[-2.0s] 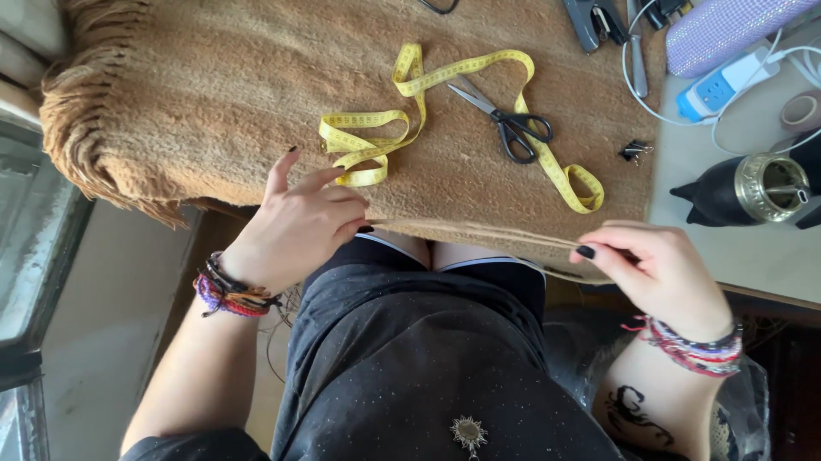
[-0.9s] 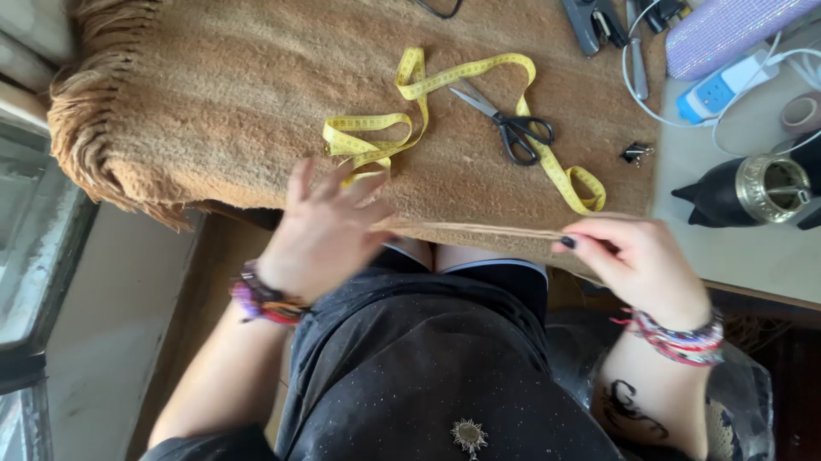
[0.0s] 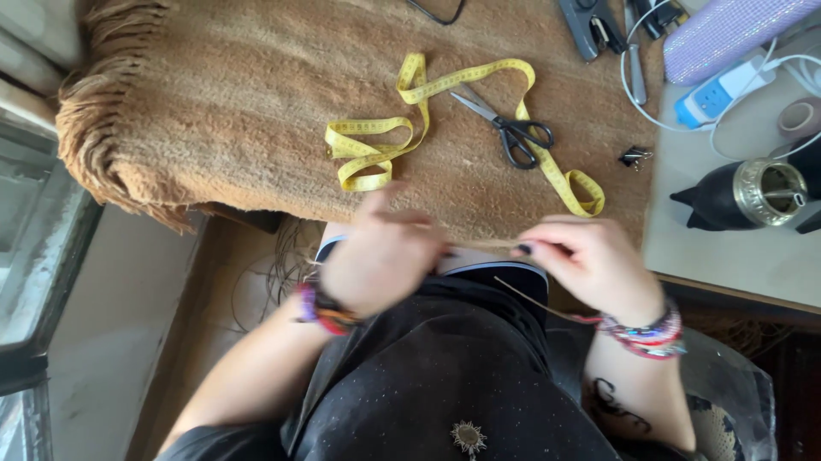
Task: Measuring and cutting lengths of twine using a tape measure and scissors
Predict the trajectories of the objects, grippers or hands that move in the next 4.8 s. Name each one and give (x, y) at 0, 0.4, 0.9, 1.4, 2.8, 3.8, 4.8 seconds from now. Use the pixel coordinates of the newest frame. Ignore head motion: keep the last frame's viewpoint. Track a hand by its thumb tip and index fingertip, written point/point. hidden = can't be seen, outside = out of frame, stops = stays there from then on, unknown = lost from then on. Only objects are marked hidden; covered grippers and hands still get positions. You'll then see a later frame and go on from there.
bunch of tan twine strands: (475, 245) (486, 250) (472, 255) (360, 254) (448, 232) (430, 221) (468, 189)
black-handled scissors: (504, 125) (504, 125) (504, 125) (504, 125) (472, 249) (494, 190) (495, 174)
left hand: (432, 246)/(436, 258) (484, 257)/(472, 249) (472, 262)/(464, 240) (494, 247)/(499, 210) (436, 245)/(435, 249) (425, 227)/(435, 245) (461, 198)/(484, 190)
right hand: (530, 245)/(519, 246) (499, 252)/(495, 254) (500, 252)/(497, 254) (501, 232)/(496, 234) (475, 310)/(459, 265) (491, 234)/(500, 198) (474, 218)/(454, 228)

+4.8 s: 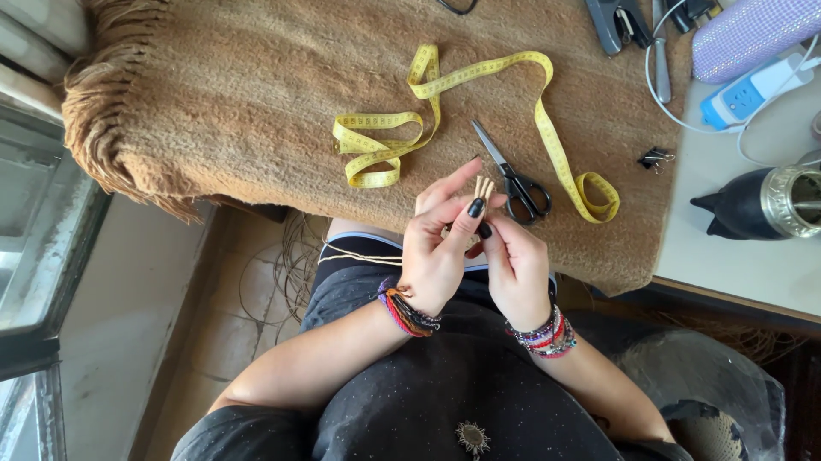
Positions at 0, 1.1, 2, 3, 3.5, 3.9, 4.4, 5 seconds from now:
bunch of tan twine strands: (482, 192) (447, 222) (481, 236) (503, 269) (489, 229) (512, 257) (506, 269) (503, 263)
left hand: (475, 202)/(499, 194) (355, 166)/(367, 155) (332, 238)/(358, 223) (493, 272)/(477, 239) (359, 236)/(364, 218) (461, 255)/(463, 256) (504, 282)/(496, 233) (483, 265)/(481, 211)
right hand: (487, 222)/(466, 231) (522, 243)/(517, 269) (613, 267)/(612, 276) (544, 275)/(537, 272) (626, 259)/(614, 255) (575, 266)/(562, 259) (539, 268)/(532, 265) (550, 265)/(540, 259)

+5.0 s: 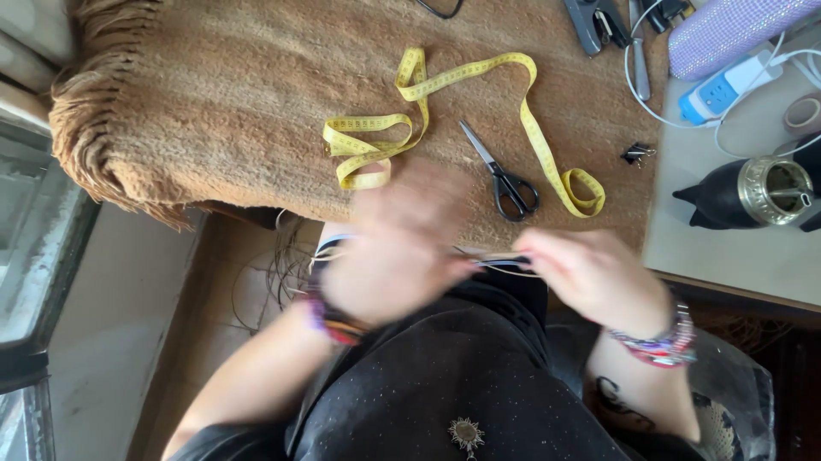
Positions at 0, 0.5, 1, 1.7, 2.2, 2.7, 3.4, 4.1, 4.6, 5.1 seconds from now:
bunch of tan twine strands: (490, 257) (474, 212) (488, 226) (476, 226) (492, 238) (351, 260) (502, 257) (481, 241) (451, 248) (391, 199)
left hand: (471, 260)/(467, 207) (346, 218)/(354, 197) (374, 219)/(384, 215) (347, 222)/(360, 215) (411, 234)/(427, 232) (491, 265)/(494, 245) (486, 258)/(489, 245) (434, 236)/(443, 233) (447, 253)/(443, 205) (296, 204)/(297, 204)
right hand: (536, 259)/(526, 253) (603, 254)/(589, 249) (601, 252)/(589, 255) (607, 251)/(596, 256) (572, 255)/(564, 256) (524, 261)/(526, 261) (528, 262)/(529, 264) (534, 247)/(521, 242) (487, 251)/(483, 249) (489, 201)/(477, 197)

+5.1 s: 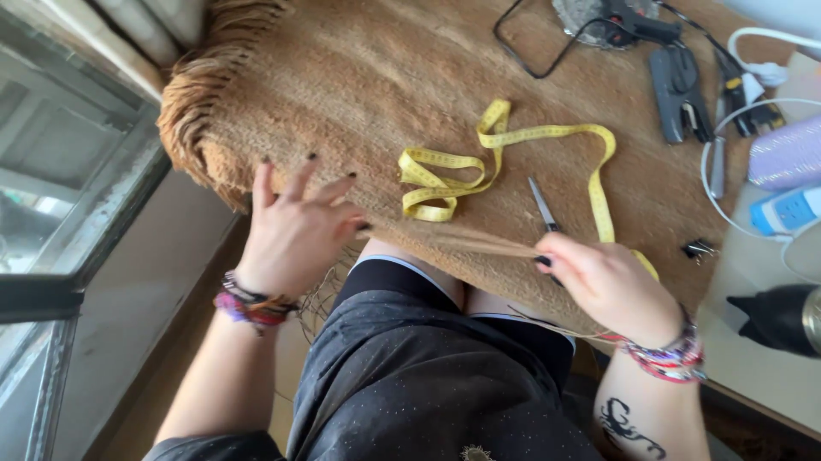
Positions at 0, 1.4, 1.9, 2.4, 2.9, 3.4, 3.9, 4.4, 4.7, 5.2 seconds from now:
bunch of tan twine strands: (455, 238) (463, 263) (489, 266) (453, 220) (462, 227) (485, 268) (488, 271) (473, 255) (481, 254) (496, 266)
black-handled scissors: (549, 220) (549, 220) (558, 234) (567, 243) (545, 305) (523, 286) (526, 287) (548, 238) stops
left hand: (367, 222)/(366, 220) (396, 261)/(395, 259) (473, 277)/(467, 275) (432, 237)/(430, 231) (439, 238)/(439, 234) (462, 274)/(463, 273) (482, 286)/(473, 315) (470, 265)/(464, 294) (477, 265)/(470, 295) (485, 284)/(489, 278)
right hand: (550, 264)/(538, 256) (547, 280)/(533, 280) (569, 252)/(566, 229) (557, 286)/(573, 254) (553, 359)/(511, 318) (511, 326)/(488, 291) (513, 317)/(508, 330) (539, 272)/(563, 237) (533, 258)/(519, 241) (517, 259)/(504, 249)

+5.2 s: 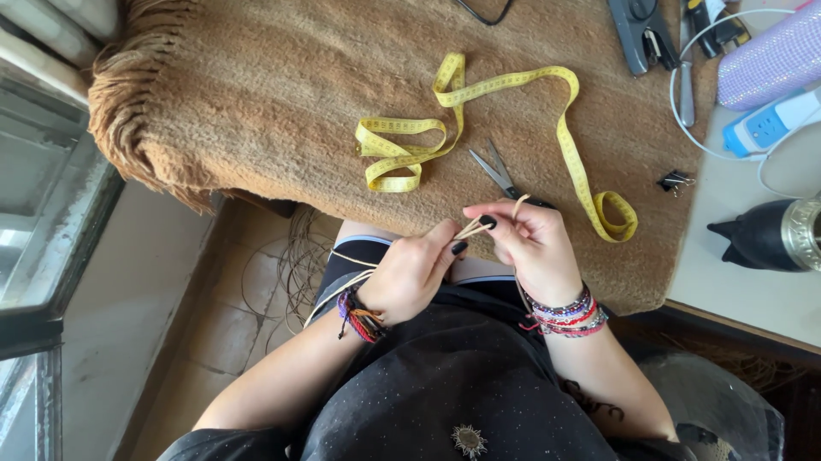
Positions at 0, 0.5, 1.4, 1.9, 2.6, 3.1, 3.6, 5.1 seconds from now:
bunch of tan twine strands: (468, 229) (469, 224) (469, 233) (463, 223) (455, 201) (435, 181) (452, 218) (502, 251)
left hand: (459, 249)/(464, 243) (456, 244)/(459, 244) (460, 240)/(472, 256) (456, 234)/(463, 258) (459, 207)/(485, 208) (435, 188)/(455, 208) (388, 155)/(404, 149) (399, 244)/(422, 241)
right hand: (488, 218)/(474, 210) (497, 213)/(482, 207) (486, 225)/(478, 220) (490, 216)/(473, 201) (460, 234)/(469, 273) (454, 230)/(450, 223) (494, 245)/(502, 272) (582, 279)/(566, 257)

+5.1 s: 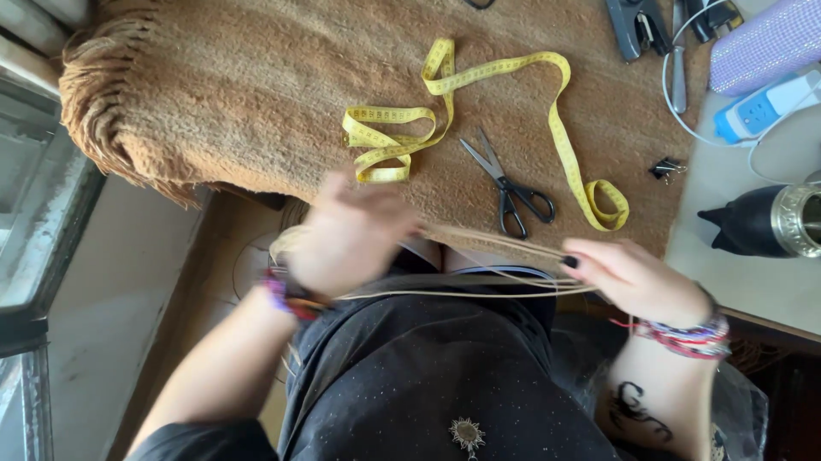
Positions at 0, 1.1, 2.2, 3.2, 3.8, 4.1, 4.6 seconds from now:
bunch of tan twine strands: (494, 241) (468, 249) (478, 210) (488, 249) (478, 223) (486, 226) (488, 245)
left hand: (389, 236)/(412, 233) (410, 235)/(415, 200) (324, 187)/(344, 189) (473, 261)/(461, 221) (416, 221)/(417, 162) (412, 218)/(426, 218) (474, 249)/(475, 222)
right hand: (574, 268)/(558, 246) (531, 253)/(532, 254) (594, 241)/(581, 228) (528, 257)/(533, 258) (555, 247)/(548, 240) (556, 243)/(546, 235) (512, 242)/(510, 240)

